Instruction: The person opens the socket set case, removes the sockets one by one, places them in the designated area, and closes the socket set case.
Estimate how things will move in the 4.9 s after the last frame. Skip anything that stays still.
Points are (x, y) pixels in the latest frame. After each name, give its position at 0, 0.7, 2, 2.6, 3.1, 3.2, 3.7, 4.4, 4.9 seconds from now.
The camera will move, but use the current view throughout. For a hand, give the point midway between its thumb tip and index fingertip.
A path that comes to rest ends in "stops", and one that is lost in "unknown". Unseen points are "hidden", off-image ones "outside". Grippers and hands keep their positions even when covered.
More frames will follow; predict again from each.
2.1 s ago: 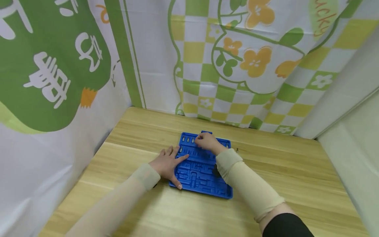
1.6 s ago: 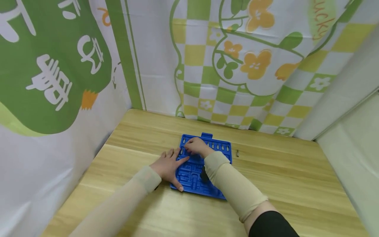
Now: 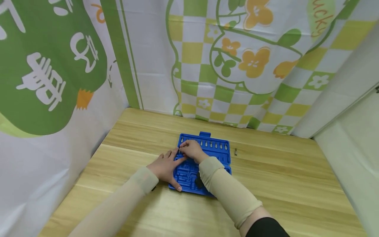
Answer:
small silver bit socket: (180, 151) (194, 147) (239, 142) (243, 150) (241, 152) stops
right hand: (182, 148) (196, 143) (241, 135) (246, 148) (242, 151) stops

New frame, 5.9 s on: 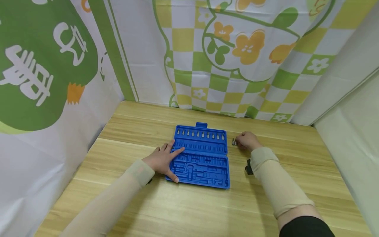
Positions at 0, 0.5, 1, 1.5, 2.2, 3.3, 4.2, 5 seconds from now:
small silver bit socket: (223, 137) (223, 137) (223, 137) (223, 137) (223, 137) (240, 137) (238, 142) (237, 142)
right hand: (239, 140) (228, 132) (225, 137) (224, 136) (225, 135) (242, 132) (240, 140) (241, 140)

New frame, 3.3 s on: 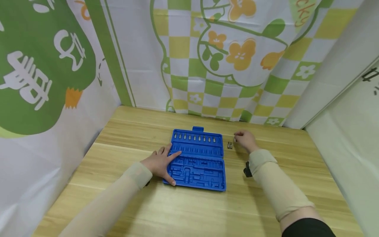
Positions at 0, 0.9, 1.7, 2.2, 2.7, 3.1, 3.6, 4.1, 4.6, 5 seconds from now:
small silver bit socket: (214, 140) (214, 140) (214, 140) (214, 140) (214, 140) (213, 139) (215, 136) (229, 136) (237, 143) (236, 145)
right hand: (236, 135) (235, 143) (236, 143) (221, 134) (218, 137) (216, 138) (219, 133) (232, 130) (239, 138) (239, 142)

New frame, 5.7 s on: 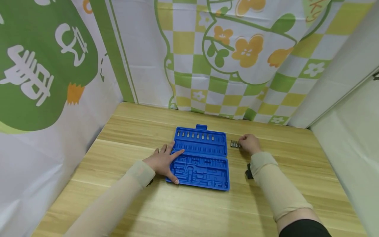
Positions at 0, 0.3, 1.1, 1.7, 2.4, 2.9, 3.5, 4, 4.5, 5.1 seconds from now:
small silver bit socket: (213, 138) (213, 138) (213, 138) (213, 139) (214, 139) (214, 138) (228, 134) (244, 142) (244, 145) (242, 145)
right hand: (242, 142) (243, 136) (218, 136) (216, 138) (217, 136) (218, 135) (230, 129) (247, 138) (246, 143) (244, 143)

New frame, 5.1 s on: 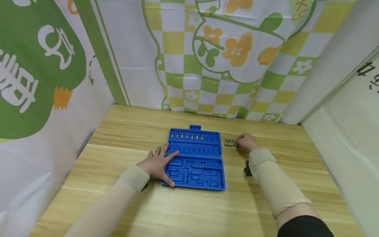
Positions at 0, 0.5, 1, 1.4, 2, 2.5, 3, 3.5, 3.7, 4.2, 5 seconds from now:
right hand: (238, 142) (238, 141) (238, 141) (237, 142) (237, 142) (237, 138) (217, 129) (207, 134) (205, 135) (205, 135) (209, 129)

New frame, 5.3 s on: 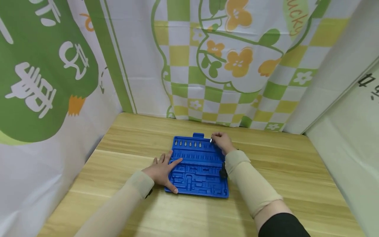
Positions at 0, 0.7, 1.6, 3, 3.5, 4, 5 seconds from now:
small silver bit socket: (211, 140) (224, 139) (243, 147) (241, 151) stops
right hand: (214, 135) (228, 134) (244, 143) (243, 149) (239, 139) (217, 133) (203, 143)

